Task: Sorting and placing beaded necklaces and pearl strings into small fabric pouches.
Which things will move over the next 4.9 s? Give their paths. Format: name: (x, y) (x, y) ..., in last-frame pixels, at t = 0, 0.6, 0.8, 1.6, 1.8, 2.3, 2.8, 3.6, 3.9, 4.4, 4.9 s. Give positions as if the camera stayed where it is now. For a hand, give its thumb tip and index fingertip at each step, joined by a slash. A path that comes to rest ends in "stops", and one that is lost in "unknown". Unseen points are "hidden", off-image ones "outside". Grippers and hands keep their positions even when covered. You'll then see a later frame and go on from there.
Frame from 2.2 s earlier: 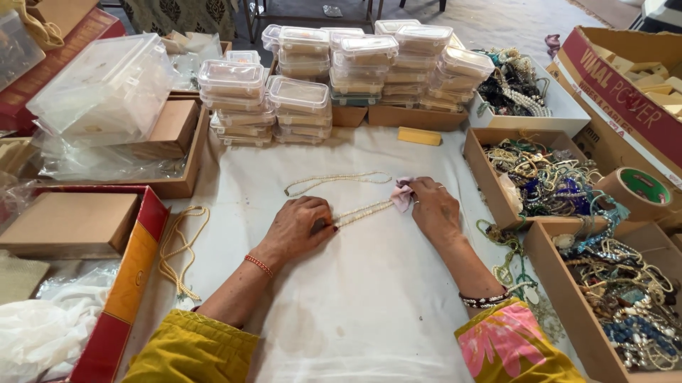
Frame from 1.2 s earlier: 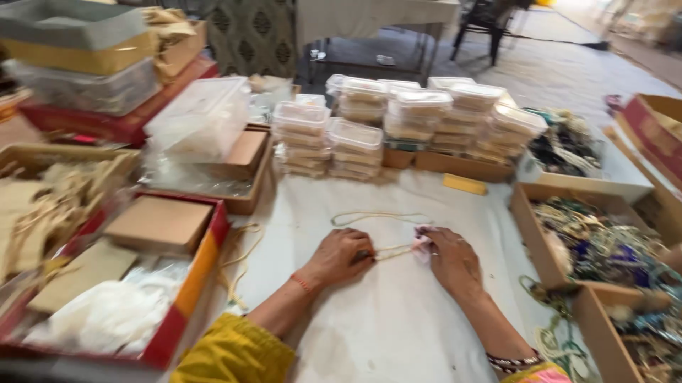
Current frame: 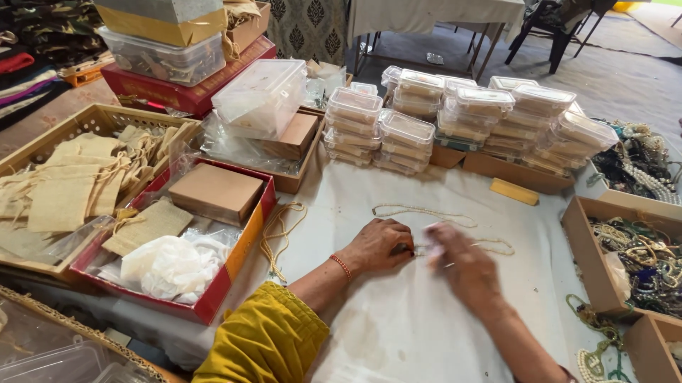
white pearl necklace: (426, 250) (442, 248) (479, 247) (492, 249) (443, 250) (488, 249) (438, 249) (435, 249) (434, 250) (442, 252) (452, 252)
pink cloth: (435, 245) (477, 241) (415, 258) (430, 257) (475, 248) (421, 256) (461, 246) (451, 246) (451, 253) (462, 247) (489, 249)
right hand: (443, 252)/(432, 230) (476, 248)/(477, 227) (431, 260)/(420, 241) (437, 265)/(428, 245) (472, 255)/(471, 245) (445, 263)/(425, 242) (465, 255)/(456, 236) (454, 250)/(447, 235) (451, 261)/(446, 242) (462, 248)/(457, 237) (491, 250)/(488, 239)

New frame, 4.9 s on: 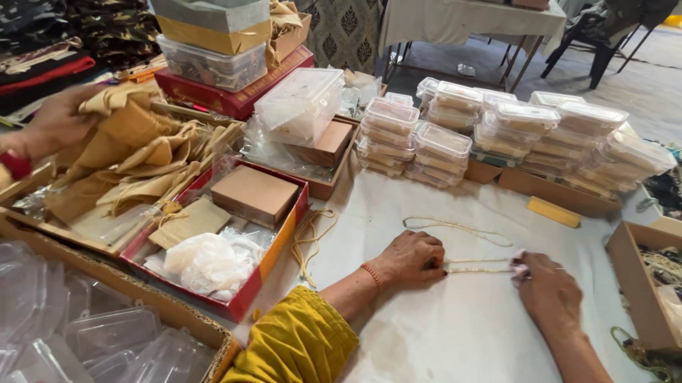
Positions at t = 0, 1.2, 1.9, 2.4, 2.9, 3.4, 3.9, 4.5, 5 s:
white pearl necklace: (480, 268) (522, 268) (518, 269) (481, 267) (470, 266) (521, 264) (481, 265) (458, 262) (451, 263)
pink cloth: (519, 267) (459, 278) (450, 280) (525, 267) (495, 265) (452, 269) (529, 263) (478, 264) (469, 258)
right hand: (521, 268)/(519, 257) (471, 286)/(451, 261) (469, 290)/(447, 265) (525, 267)/(525, 258) (502, 277)/(491, 264) (468, 276)/(456, 253) (532, 267)/(533, 260) (493, 275)/(476, 256) (479, 264)/(465, 247)

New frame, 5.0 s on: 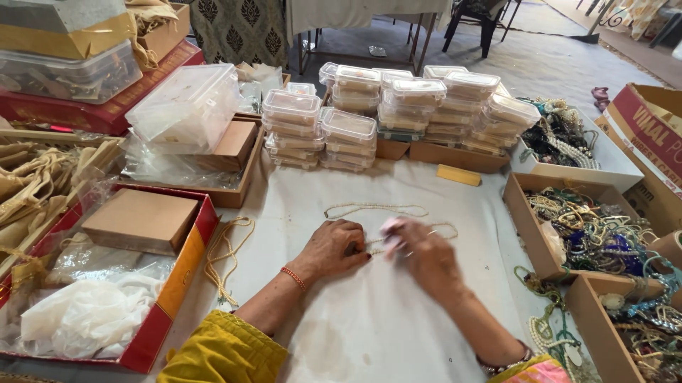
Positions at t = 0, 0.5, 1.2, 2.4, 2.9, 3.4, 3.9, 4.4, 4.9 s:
white pearl necklace: (379, 246) (401, 244) (401, 242) (439, 233) (403, 242) (407, 242) (438, 234) (395, 243) (406, 242)
pink cloth: (393, 237) (435, 236) (433, 237) (387, 258) (432, 232) (440, 234) (384, 256) (423, 229) (444, 232)
right hand: (403, 241)/(387, 228) (450, 243)/(442, 227) (445, 242)/(440, 229) (402, 254)/(388, 238) (444, 237)/(435, 221) (449, 239)/(445, 224) (404, 261)/(382, 243) (426, 231)/(417, 224) (445, 236)/(440, 230)

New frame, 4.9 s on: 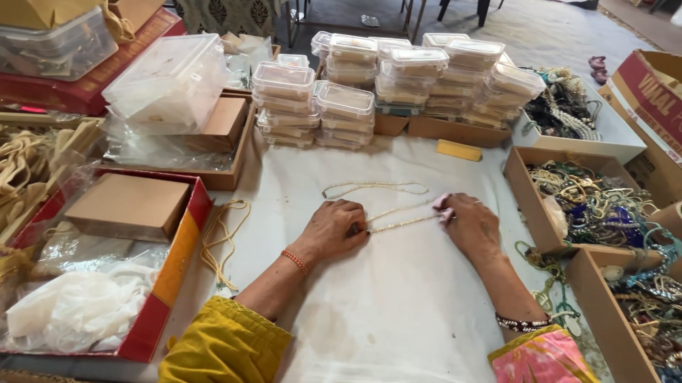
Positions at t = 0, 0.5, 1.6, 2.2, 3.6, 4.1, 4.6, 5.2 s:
white pearl necklace: (405, 220) (440, 207) (402, 217) (382, 221) (371, 223) (410, 213) (384, 226) (407, 220)
pink cloth: (443, 210) (386, 229) (449, 207) (407, 217) (399, 220) (467, 201) (513, 211) (513, 211)
left hand: (365, 235)/(357, 230) (363, 234)/(361, 221) (359, 228)/(356, 224) (359, 227)/(354, 222) (362, 226)/(354, 221) (369, 213)/(367, 213) (386, 233)/(378, 229) (359, 219)/(354, 213)
right hand: (444, 213)/(439, 207) (403, 236)/(380, 221) (460, 212)/(441, 202) (425, 225)/(402, 214) (409, 230)/(394, 213) (461, 203)/(468, 188) (396, 228)/(396, 219) (465, 188)/(465, 186)

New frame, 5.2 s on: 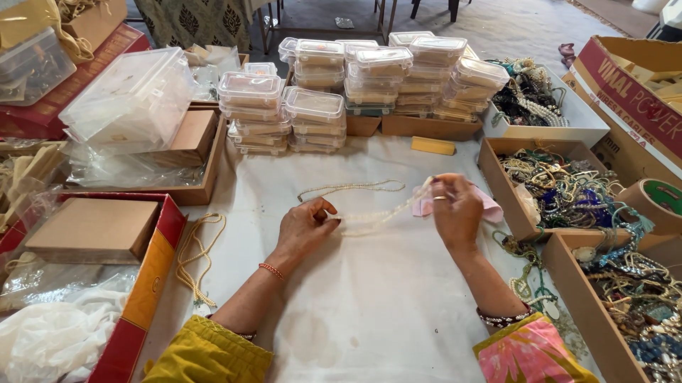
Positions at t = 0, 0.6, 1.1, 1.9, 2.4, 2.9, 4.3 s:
white pearl necklace: (384, 218) (384, 219) (357, 228) (354, 225) (365, 221) (379, 219) (370, 232)
pink cloth: (482, 204) (435, 200) (377, 223) (381, 218) (384, 202) (433, 196) (459, 198)
left hand: (336, 220)/(331, 215) (347, 241)/(337, 236) (337, 234)/(341, 219) (340, 234)/(336, 228) (343, 235)/(337, 231) (343, 235)/(337, 231) (352, 242)/(353, 211)
right hand: (438, 182)/(438, 179) (444, 206)/(439, 192) (383, 233)/(371, 213) (390, 232)/(376, 220) (384, 214)/(383, 194) (437, 189)/(426, 185) (386, 216)/(382, 213)

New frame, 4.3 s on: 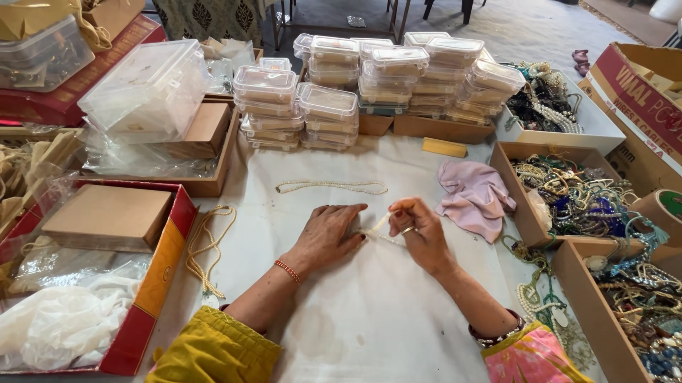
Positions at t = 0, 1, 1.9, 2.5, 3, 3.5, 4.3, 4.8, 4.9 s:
white pearl necklace: (379, 230) (403, 217) (383, 231) (350, 191) (372, 216) (372, 228) (370, 225) (376, 224) (378, 228)
left hand: (361, 240)/(363, 209) (356, 211)/(354, 236) (363, 215)/(392, 229) (326, 192)/(344, 170) (362, 219)/(374, 207) (374, 240)/(375, 241) (369, 233)/(368, 231) (370, 240)/(366, 237) (371, 244)/(368, 241)
right hand: (396, 215)/(392, 212) (448, 184)/(449, 180) (397, 212)/(395, 207) (371, 236)/(374, 229) (379, 225)/(377, 217) (383, 225)/(380, 219) (372, 239)/(368, 231) (389, 227)/(382, 225) (387, 231)/(381, 228)

